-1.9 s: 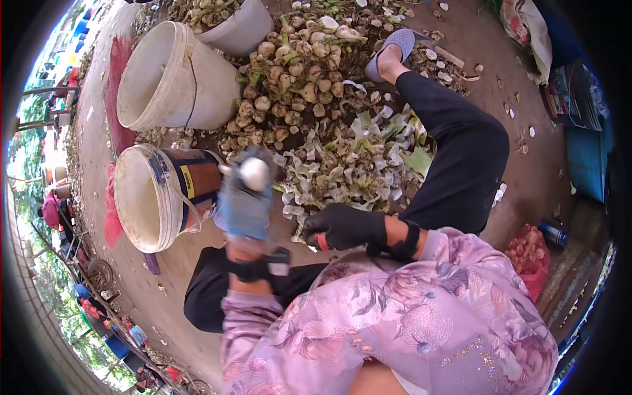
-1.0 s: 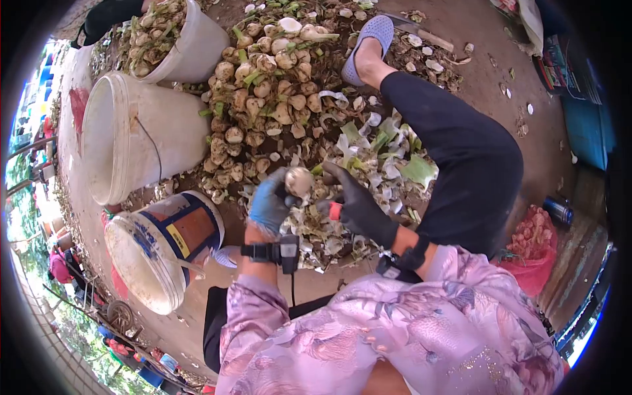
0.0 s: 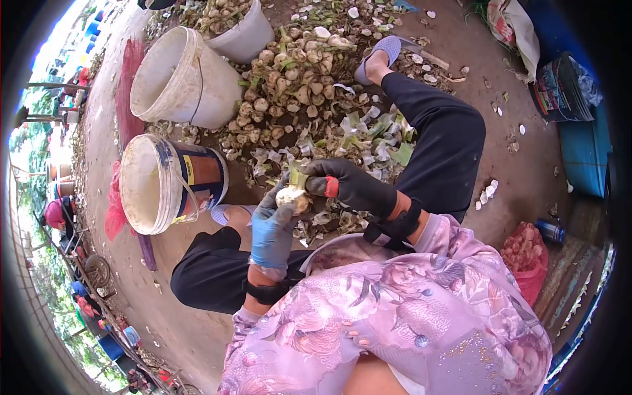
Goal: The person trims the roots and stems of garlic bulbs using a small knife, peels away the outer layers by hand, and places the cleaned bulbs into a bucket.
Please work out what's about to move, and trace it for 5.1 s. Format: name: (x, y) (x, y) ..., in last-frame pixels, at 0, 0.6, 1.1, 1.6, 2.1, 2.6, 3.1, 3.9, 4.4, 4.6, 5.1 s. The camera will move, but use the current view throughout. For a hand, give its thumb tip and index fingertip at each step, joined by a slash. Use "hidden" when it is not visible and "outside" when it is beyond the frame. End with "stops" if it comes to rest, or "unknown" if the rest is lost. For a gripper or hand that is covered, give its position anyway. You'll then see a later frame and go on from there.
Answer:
small red-handled knife: (330, 187) (324, 187) (340, 158) (311, 197) (324, 160) (305, 226) (290, 213) (189, 115) (159, 84) (159, 87) hidden
garlic bulb: (291, 198) (288, 196) (285, 179) (285, 197) (289, 184) (277, 218) (278, 279) (139, 60) hidden hidden hidden
mesh-wrapped broom with purple handle: (127, 114) (127, 114) (127, 114) (127, 114) (127, 114) (127, 114) (127, 114) (127, 114) (127, 114) (127, 114) (126, 152)
left hand: (297, 211)/(291, 179) (268, 182)/(292, 179) (260, 179)/(289, 173) (278, 184)/(290, 181) (270, 187)/(285, 175) (259, 214)/(282, 212) (261, 277)/(281, 264) (120, 250)/(120, 243) (163, 235)/(155, 240) (145, 227)/(131, 230) (139, 208)/(131, 206)
right hand: (309, 185)/(304, 187) (311, 188)/(304, 185) (331, 160)/(326, 154) (297, 195)/(293, 181) (317, 159)/(307, 160) (295, 224)/(289, 208) (288, 213)/(283, 202) (145, 60)/(147, 65) (151, 86)/(159, 80) (151, 87)/(159, 79) (155, 85)/(167, 76)

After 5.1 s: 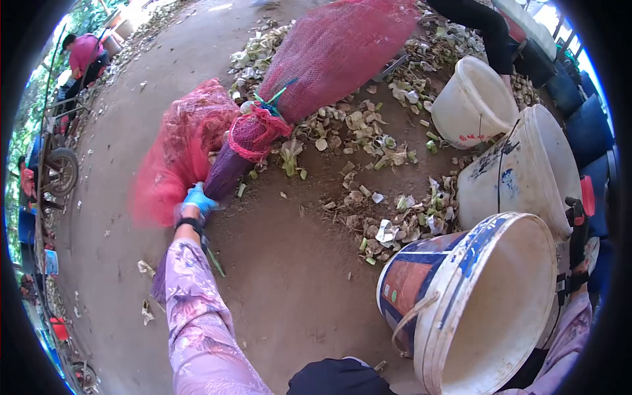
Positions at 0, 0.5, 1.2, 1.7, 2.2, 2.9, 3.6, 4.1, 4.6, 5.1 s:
small red-handled knife: hidden hidden (572, 217) hidden hidden hidden (545, 317) (554, 321) (563, 326) (571, 330)
red mesh bag of garlic: (183, 148) (237, 170) (282, 208) (285, 191) (316, 134) stops
mesh-wrapped broom with purple handle: (281, 94) (355, 104) (370, 66) stops
garlic bulb: hidden hidden hidden hidden hidden hidden hidden hidden (543, 314) (576, 332)
left hand: (219, 205)/(201, 181) (345, 240)/(331, 234) (301, 238)/(267, 234) (298, 168)/(301, 173) (328, 237)/(312, 242) outside (509, 357)/(505, 355) (512, 376)/(507, 380) (537, 314)/(532, 312) (574, 337)/(579, 327)
right hand: (575, 205)/(569, 200) (576, 207)/(567, 203) (573, 205)/(568, 198) (582, 211)/(572, 211) (585, 213)/(573, 206) unknown

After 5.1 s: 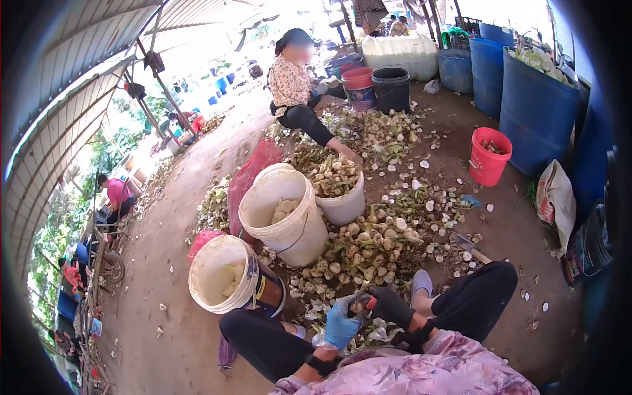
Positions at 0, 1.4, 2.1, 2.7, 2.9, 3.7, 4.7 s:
small red-handled knife: (370, 303) (388, 290) (380, 301) (390, 259) (393, 248) (362, 291) (379, 289)
garlic bulb: (359, 302) (350, 291) (345, 292) (289, 192) hidden hidden hidden
left hand: (366, 310)/(358, 295) (338, 280)/(347, 278) (337, 287)/(340, 282) (296, 222)/(297, 216) (334, 268)/(335, 266) (355, 304)/(344, 284) (343, 282)/(347, 278)
right hand: (362, 302)/(364, 298) (382, 296)/(379, 291) (376, 298)/(374, 293) (386, 258)/(394, 254) (390, 242)/(398, 238) (355, 285)/(354, 288) (377, 293)/(376, 290)

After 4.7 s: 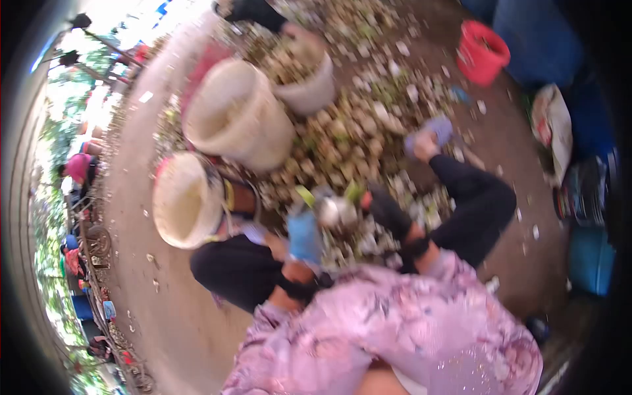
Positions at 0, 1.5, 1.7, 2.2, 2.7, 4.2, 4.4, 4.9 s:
small red-handled knife: (365, 199) (368, 156) (368, 163) (368, 190) (356, 211) (350, 224) stops
garlic bulb: (331, 210) (259, 87) hidden hidden hidden hidden hidden hidden
garlic bulb: hidden hidden hidden (347, 190) (340, 219) (330, 220) (332, 225) (308, 197)
left hand: (318, 199)/(322, 192) (282, 145)/(300, 147) (336, 194)/(339, 196) (354, 203)/(344, 181) (348, 225)/(337, 199) (331, 213)/(330, 204) (332, 213)/(332, 207) (282, 181)/(301, 175)
right hand: (364, 205)/(361, 201) (369, 154)/(377, 144) (371, 152)/(378, 142) (356, 188)/(352, 184) (347, 208)/(354, 206) (344, 230)/(346, 220) (349, 228)/(349, 224) (343, 223)/(342, 222)

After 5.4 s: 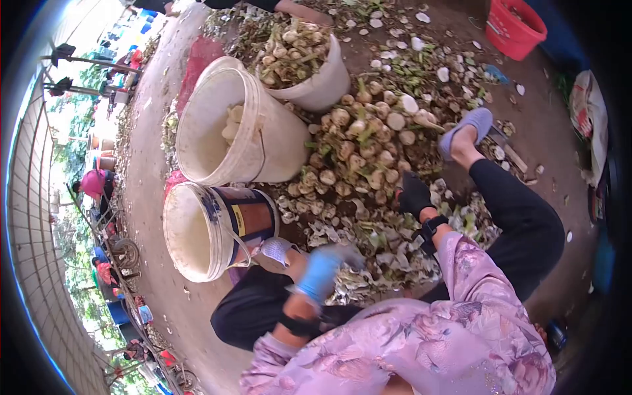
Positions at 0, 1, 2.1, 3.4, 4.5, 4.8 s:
small red-handled knife: (398, 195) (388, 251) (380, 279) (388, 252) (396, 218) (390, 220)
garlic bulb: hidden (365, 256) (358, 275) (366, 261) (209, 184) hidden
left hand: (350, 259)/(354, 255) (375, 263)/(362, 241) (361, 268)/(363, 260) (339, 258)/(346, 254) (206, 196)/(236, 187) (342, 249)/(346, 248)
right hand: (398, 192)/(403, 177) (375, 245)/(374, 241) (373, 285)/(367, 286) (382, 256)/(383, 249) (397, 226)/(397, 220) (401, 176)/(399, 161)

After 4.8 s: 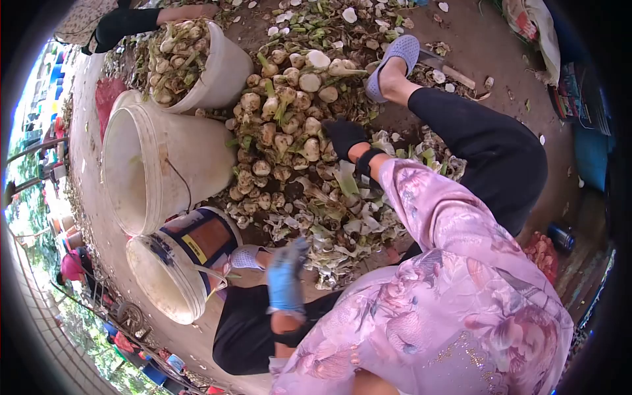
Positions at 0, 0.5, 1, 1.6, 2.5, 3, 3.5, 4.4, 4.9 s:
small red-handled knife: (337, 193) (323, 205) (365, 262) (382, 271) (358, 282) (366, 256) (370, 254) (321, 170) (343, 268)
garlic bulb: hidden (307, 194) (345, 274) (344, 302) (317, 303) (314, 299) (188, 257) hidden hidden
garlic bulb: hidden hidden hidden hidden hidden hidden hidden (301, 190) (312, 273)
left hand: (294, 248)/(299, 243) (306, 223)/(300, 211) (365, 272)/(340, 258) (338, 310)/(352, 274) (307, 296)/(310, 282) (274, 300)/(296, 293) (166, 274)/(173, 242) (301, 231)/(277, 209) (326, 276)/(304, 259)
right hand: (335, 138)/(327, 123) (317, 203)/(309, 175) (347, 270)/(352, 249) (369, 283)/(357, 274) (347, 292)/(339, 288) (352, 261)/(339, 247) (368, 256)/(364, 252) (309, 170)/(307, 182) (323, 273)/(325, 265)

